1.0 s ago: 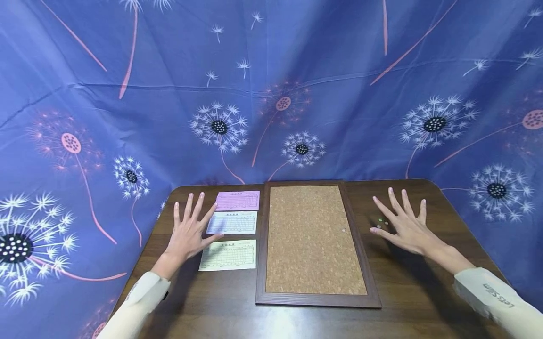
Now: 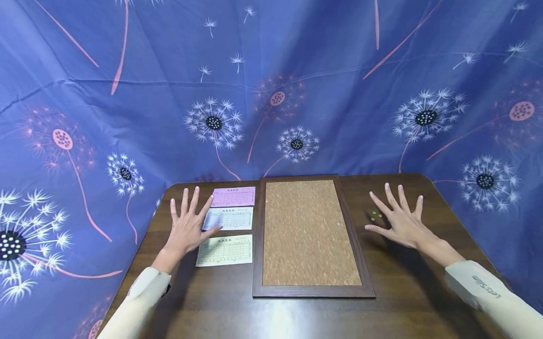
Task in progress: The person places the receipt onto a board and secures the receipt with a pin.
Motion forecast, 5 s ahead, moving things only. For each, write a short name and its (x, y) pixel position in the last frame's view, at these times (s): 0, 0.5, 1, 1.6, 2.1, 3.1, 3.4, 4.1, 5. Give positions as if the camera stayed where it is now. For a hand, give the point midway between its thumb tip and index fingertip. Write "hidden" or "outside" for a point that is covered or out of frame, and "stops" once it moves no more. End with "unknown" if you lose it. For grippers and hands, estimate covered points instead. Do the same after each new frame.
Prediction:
left hand: (219, 214) (222, 214) (225, 214) (224, 214) (220, 214) (207, 242) (206, 247) (208, 251) (204, 250)

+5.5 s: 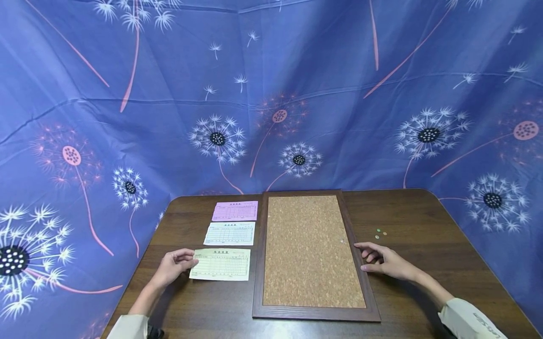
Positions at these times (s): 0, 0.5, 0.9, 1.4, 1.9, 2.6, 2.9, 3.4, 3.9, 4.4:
pale yellow receipt: (221, 265) (219, 254) (226, 249) (248, 246) (273, 247) (286, 247) (291, 246) (297, 246) (301, 244) (303, 239)
left hand: (199, 261) (197, 257) (203, 252) (226, 247) (251, 246) (264, 246) (268, 245) (273, 245) (277, 243) (279, 237)

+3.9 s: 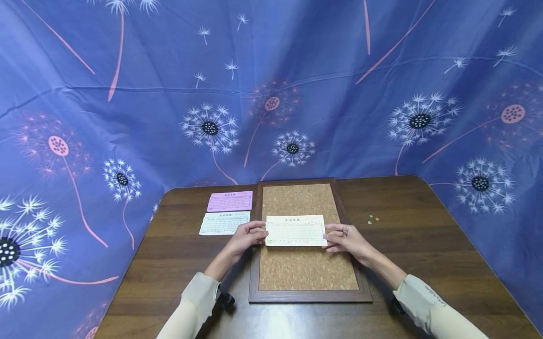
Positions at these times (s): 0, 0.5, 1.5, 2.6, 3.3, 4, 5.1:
pale yellow receipt: (295, 231) (298, 226) (299, 215) (295, 203) stops
left hand: (272, 230) (274, 225) (278, 213) (276, 204) (275, 206) (277, 208) (278, 210)
right hand: (331, 234) (332, 229) (333, 218) (327, 204) (324, 204) (325, 204) (342, 215)

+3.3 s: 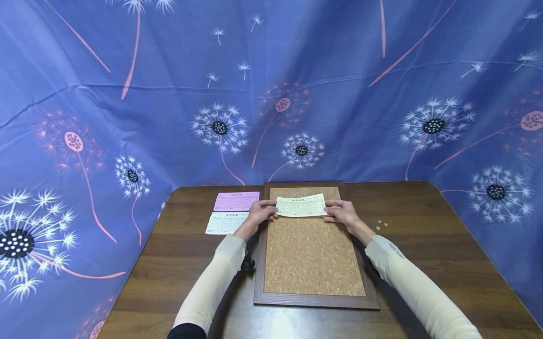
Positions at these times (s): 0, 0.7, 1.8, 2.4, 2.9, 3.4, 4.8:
right hand: (331, 207) (332, 208) (350, 219) (375, 224) (395, 223) (395, 224) (386, 225)

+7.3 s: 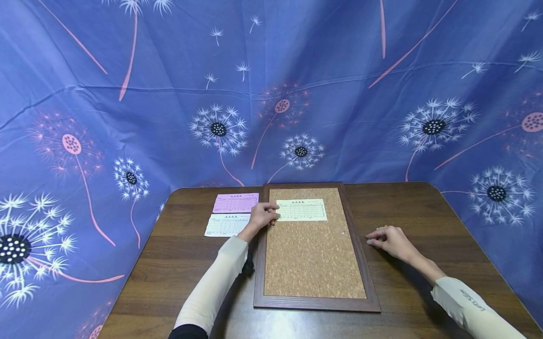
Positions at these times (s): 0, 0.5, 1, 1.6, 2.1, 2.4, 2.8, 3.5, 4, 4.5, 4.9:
green thumbtack: (367, 239) (365, 232) (343, 208) (316, 202) (301, 200) (296, 199) stops
right hand: (375, 242) (372, 234) (352, 211) (322, 204) (307, 200) stops

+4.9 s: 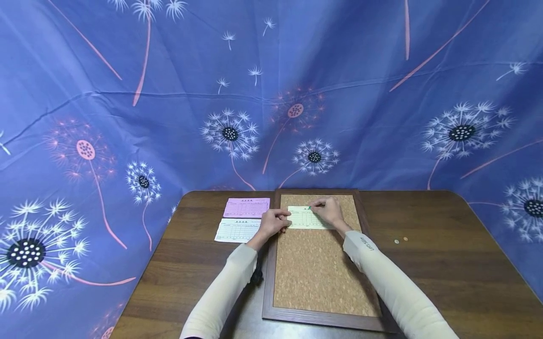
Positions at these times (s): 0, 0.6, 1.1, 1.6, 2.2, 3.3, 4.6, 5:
left hand: (296, 221) (296, 221) (296, 220) (296, 220) (296, 221) (291, 229) (225, 230) (221, 226)
right hand: (317, 207) (317, 208) (317, 209) (317, 209) (317, 210) (378, 253) (382, 260) (382, 259)

